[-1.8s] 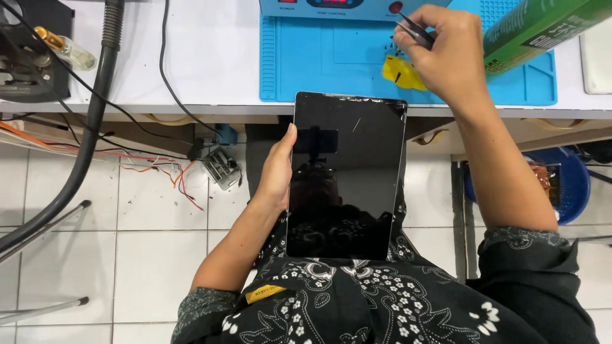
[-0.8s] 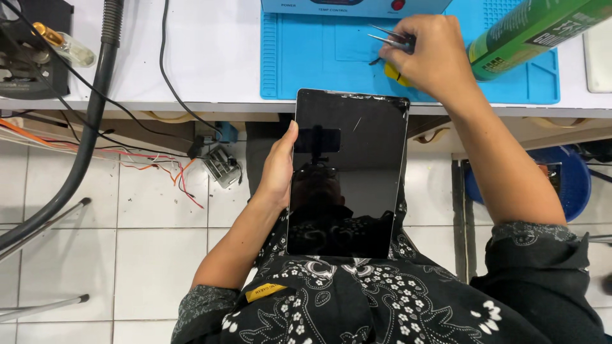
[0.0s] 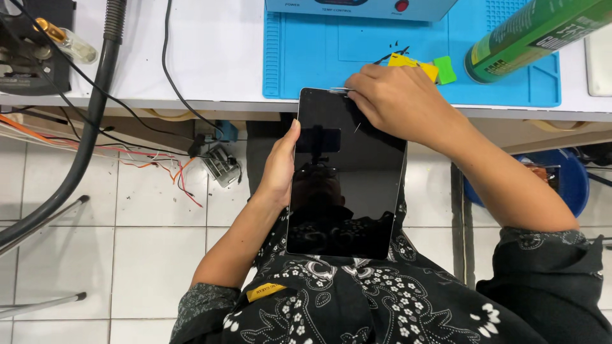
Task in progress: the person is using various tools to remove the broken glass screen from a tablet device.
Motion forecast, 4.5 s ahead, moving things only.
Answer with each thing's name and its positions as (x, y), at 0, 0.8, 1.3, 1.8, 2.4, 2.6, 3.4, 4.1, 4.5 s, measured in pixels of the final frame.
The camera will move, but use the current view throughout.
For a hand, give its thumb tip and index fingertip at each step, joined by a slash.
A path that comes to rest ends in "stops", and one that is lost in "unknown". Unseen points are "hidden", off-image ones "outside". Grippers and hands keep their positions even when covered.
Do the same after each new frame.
metal tweezers: (345, 90) (344, 87) (345, 85) (345, 85) (364, 73) (344, 75) (348, 55) (385, 46) (346, 86)
right hand: (354, 94)/(356, 91) (352, 87)/(357, 89) (351, 86)/(353, 89) (351, 83)/(352, 87) (352, 82)/(355, 81) (340, 85)/(331, 80) (340, 70)/(343, 73) (380, 49)/(408, 60) (358, 84)/(357, 84)

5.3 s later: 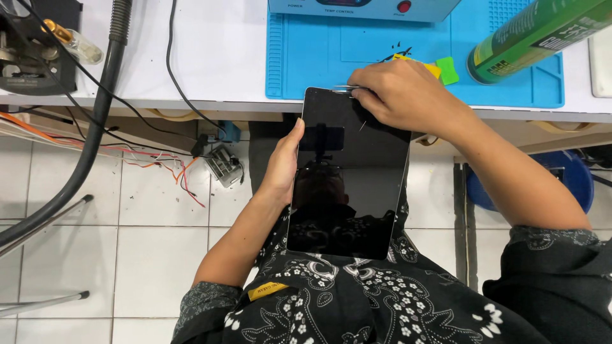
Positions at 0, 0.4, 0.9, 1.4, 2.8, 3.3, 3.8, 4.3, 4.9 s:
metal tweezers: (348, 89) (348, 88) (347, 86) (358, 76) (357, 53) (364, 50) (376, 38) (377, 44) (348, 76)
right hand: (358, 90)/(360, 94) (356, 88)/(360, 93) (355, 87)/(356, 89) (349, 90)/(351, 87) (375, 61)/(367, 61) (378, 58)/(369, 52) (370, 48)/(368, 49) (369, 58)/(365, 45) (336, 90)/(340, 90)

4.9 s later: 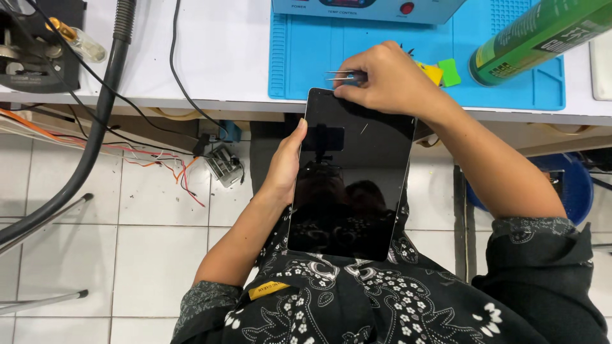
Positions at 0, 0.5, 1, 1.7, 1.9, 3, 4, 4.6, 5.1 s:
metal tweezers: (350, 76) (340, 70) (351, 81) (349, 89) (347, 88) (366, 55) (377, 32) (315, 57) (315, 57)
yellow plastic card: (430, 73) (430, 73) (430, 73) (430, 73) (430, 73) hidden hidden hidden (416, 71)
right hand: (339, 90)/(342, 90) (341, 84)/(353, 91) (348, 84)/(354, 86) (358, 90)/(357, 92) (356, 89)/(357, 91) (358, 65)/(380, 74) (385, 41)/(378, 45) (390, 45)/(362, 31) (416, 84)/(430, 62)

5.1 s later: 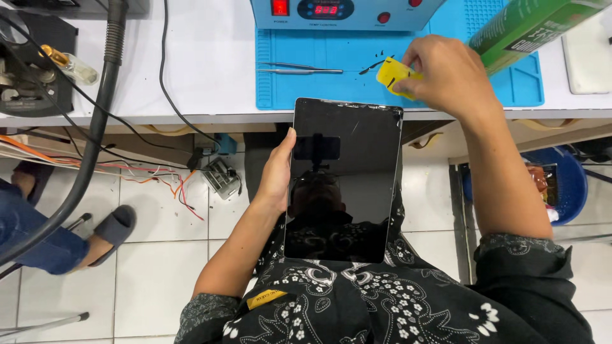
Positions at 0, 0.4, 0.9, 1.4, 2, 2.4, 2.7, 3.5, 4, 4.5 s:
yellow plastic card: (398, 76) (392, 72) (391, 61) (403, 43) (407, 39) (407, 37) (398, 39) (373, 56) (335, 87) (335, 88)
left hand: (293, 132)/(297, 132) (293, 132)/(297, 133) (293, 132)/(296, 133) (292, 132)/(298, 132) (292, 132)/(296, 133) (293, 131)/(301, 131) (292, 132)/(298, 133) (293, 132)/(302, 131) (294, 132)/(311, 132) (295, 134)/(306, 137)
right hand: (400, 89)/(411, 67) (405, 72)/(405, 68) (398, 57)/(396, 64) (384, 69)/(402, 40) (386, 70)/(392, 34) (395, 47)/(400, 35) (409, 41)/(389, 27) (370, 55)/(376, 54) (331, 88)/(335, 95) (333, 92)/(339, 100)

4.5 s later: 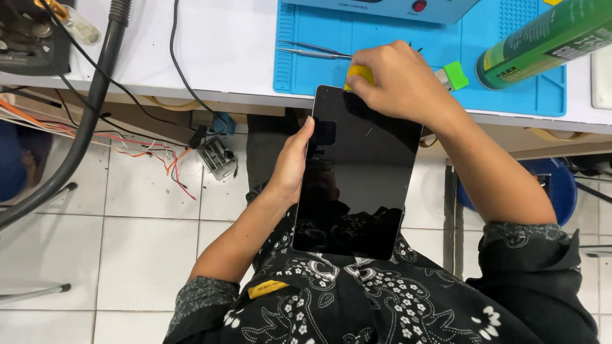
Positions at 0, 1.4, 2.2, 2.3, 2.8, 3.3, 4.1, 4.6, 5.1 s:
yellow plastic card: (359, 75) (357, 77) (357, 77) (357, 76) (357, 77) (361, 79) (421, 58) stops
green razor scraper: (452, 76) (452, 76) (452, 76) (452, 76) (452, 76) (452, 76) (453, 71) (467, 52) (356, 72)
left hand: (310, 120)/(318, 125) (312, 119)/(330, 120) (310, 118)/(322, 125) (310, 118)/(320, 126) (309, 118)/(319, 126) (311, 120)/(325, 122) (311, 117)/(327, 116) (311, 118)/(323, 118) (310, 117)/(331, 117)
right hand: (354, 79)/(359, 89) (347, 79)/(358, 89) (344, 80)/(357, 89) (344, 80)/(356, 89) (343, 79)/(354, 86) (353, 77)/(364, 89) (461, 73)/(472, 80) (450, 65)/(464, 58) (355, 78)/(356, 78)

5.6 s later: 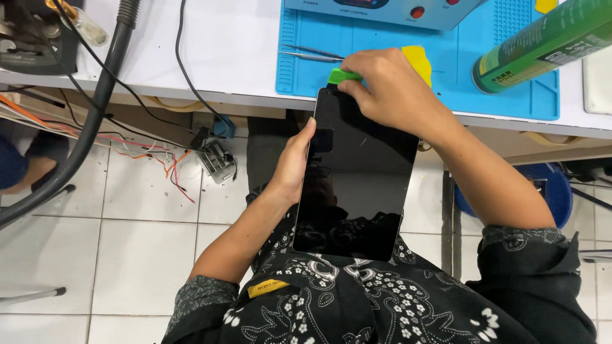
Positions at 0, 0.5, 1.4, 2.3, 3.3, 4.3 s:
green razor scraper: (342, 77) (342, 78) (341, 82) (338, 82) (344, 78) (358, 86)
right hand: (340, 84)/(351, 84) (343, 85)/(346, 80) (345, 86)/(353, 89) (341, 89)/(345, 88) (344, 85)/(376, 85) (361, 87)/(386, 96)

